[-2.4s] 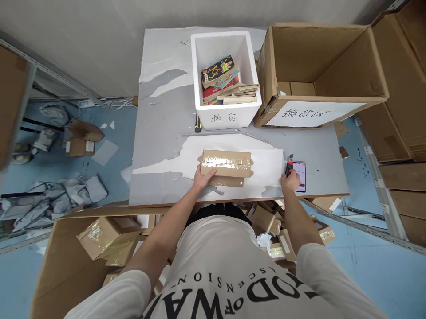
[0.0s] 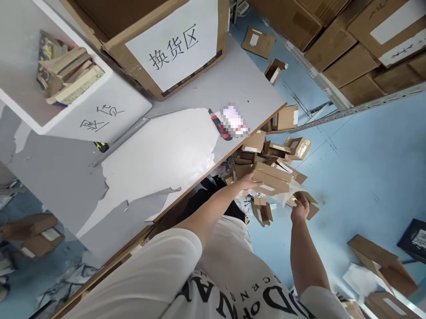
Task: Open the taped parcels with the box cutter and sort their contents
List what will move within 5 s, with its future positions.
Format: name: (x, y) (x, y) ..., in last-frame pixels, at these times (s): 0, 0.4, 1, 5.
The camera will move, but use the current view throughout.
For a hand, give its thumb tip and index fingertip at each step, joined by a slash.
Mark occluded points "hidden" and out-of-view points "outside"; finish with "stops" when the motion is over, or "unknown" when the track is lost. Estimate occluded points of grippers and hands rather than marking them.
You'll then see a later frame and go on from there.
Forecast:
opened taped cardboard parcel: (272, 179) (242, 181) hidden hidden
right hand: (297, 199)/(300, 195) (260, 154)/(262, 145) (230, 133)/(234, 124) outside/(96, 313)

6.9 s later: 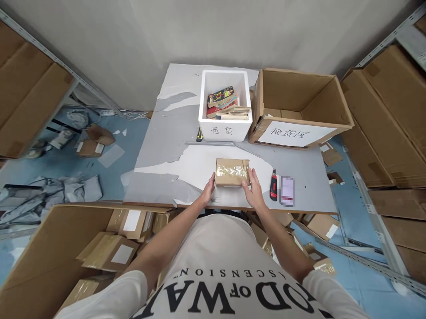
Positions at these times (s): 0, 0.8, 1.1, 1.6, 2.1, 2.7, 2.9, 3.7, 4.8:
taped cardboard parcel with white label: (232, 172) (231, 172) (225, 175) (227, 179) (228, 177) (227, 179) stops
left hand: (211, 177)/(216, 174) (206, 177)/(213, 179) (194, 176)/(203, 177) (200, 179)/(206, 178) (210, 189)/(210, 183) (204, 181)/(208, 178) (204, 184)/(208, 178) (210, 192)/(210, 184) (208, 194)/(208, 181)
right hand: (243, 181)/(248, 168) (248, 180)/(252, 169) (257, 177)/(250, 172) (248, 178)/(239, 183) (242, 195)/(243, 186) (246, 182)/(246, 186) (248, 184)/(244, 185) (240, 194)/(242, 185) (248, 193)/(243, 186)

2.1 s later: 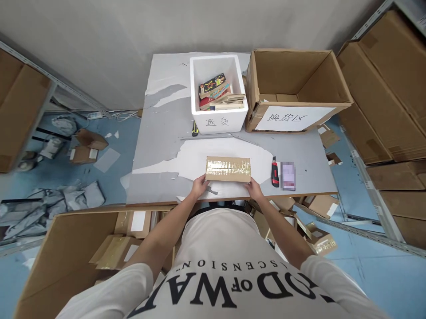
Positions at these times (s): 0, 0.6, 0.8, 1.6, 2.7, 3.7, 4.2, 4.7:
left hand: (212, 182)/(211, 177) (205, 175)/(208, 172) (205, 179)/(208, 172) (212, 185)/(211, 178) (210, 188)/(208, 175) (207, 174)/(208, 176) (205, 176)/(206, 176) (207, 179)/(207, 175)
right hand: (244, 185)/(244, 176) (247, 172)/(247, 175) (249, 174)/(245, 175) (242, 185)/(243, 175) (250, 182)/(244, 176) (247, 172)/(245, 175) (250, 175)/(247, 174) (247, 177)/(245, 176)

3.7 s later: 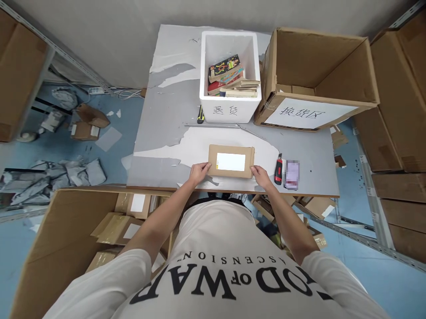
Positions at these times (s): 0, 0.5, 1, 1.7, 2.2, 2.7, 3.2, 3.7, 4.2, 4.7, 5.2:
red and black box cutter: (278, 170) (278, 170) (278, 170) (280, 163) (276, 165) (225, 157) (229, 161) (268, 167) (266, 171) (263, 177) (266, 192)
left hand: (210, 165)/(210, 167) (207, 166)/(209, 166) (209, 169)/(210, 165) (217, 168)/(211, 164) (219, 172)/(222, 169) (219, 175)/(224, 168) (217, 172)/(224, 167) (217, 171)/(223, 168) (230, 177)/(229, 151) (231, 174)/(229, 150) (232, 174)/(229, 149)
right hand: (251, 167)/(249, 170) (253, 170)/(250, 168) (251, 172)/(248, 170) (266, 166)/(269, 165) (272, 172)/(277, 168) (235, 162)/(225, 153) (237, 163)/(223, 160) (282, 171)/(260, 165) (270, 175)/(268, 166) (268, 182)/(263, 172) (269, 195)/(268, 185)

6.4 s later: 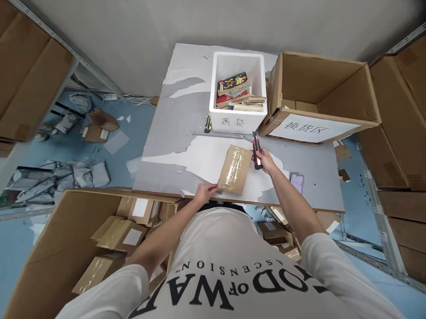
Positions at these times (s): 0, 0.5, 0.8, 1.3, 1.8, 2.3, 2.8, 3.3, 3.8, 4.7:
red and black box cutter: (257, 151) (256, 151) (261, 183) (258, 189) (259, 159) (263, 175) (262, 174) (265, 177) (274, 179) (263, 178)
left hand: (220, 189)/(220, 187) (220, 194)/(220, 188) (217, 157)/(218, 151) (226, 151)/(226, 148) (212, 174)/(208, 171) (224, 178)/(222, 153) (228, 178)/(223, 154) (228, 179)/(222, 156) (226, 178)/(224, 157) (221, 179)/(228, 173)
right hand: (255, 150)/(256, 149) (255, 150)/(253, 148) (260, 184)/(259, 182) (257, 192)/(255, 188) (258, 158)/(259, 157) (262, 177)/(264, 167) (261, 178)/(263, 167) (264, 189)/(261, 177) (272, 189)/(276, 179) (237, 165)/(234, 155)

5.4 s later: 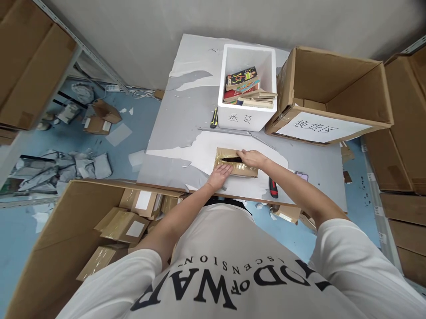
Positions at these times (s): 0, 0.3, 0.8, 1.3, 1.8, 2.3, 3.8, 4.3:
left hand: (224, 176)/(233, 168) (225, 175)/(233, 169) (225, 177)/(233, 168) (225, 177)/(234, 169) (217, 174)/(225, 150) (217, 172)/(225, 151) (227, 176)/(223, 151) (229, 178)/(220, 150)
right hand: (244, 156)/(239, 154) (226, 159)/(221, 151) (243, 158)/(238, 150) (252, 147)/(254, 146) (241, 172)/(240, 162) (230, 171)/(232, 163) (253, 177)/(260, 162) (244, 173)/(245, 167)

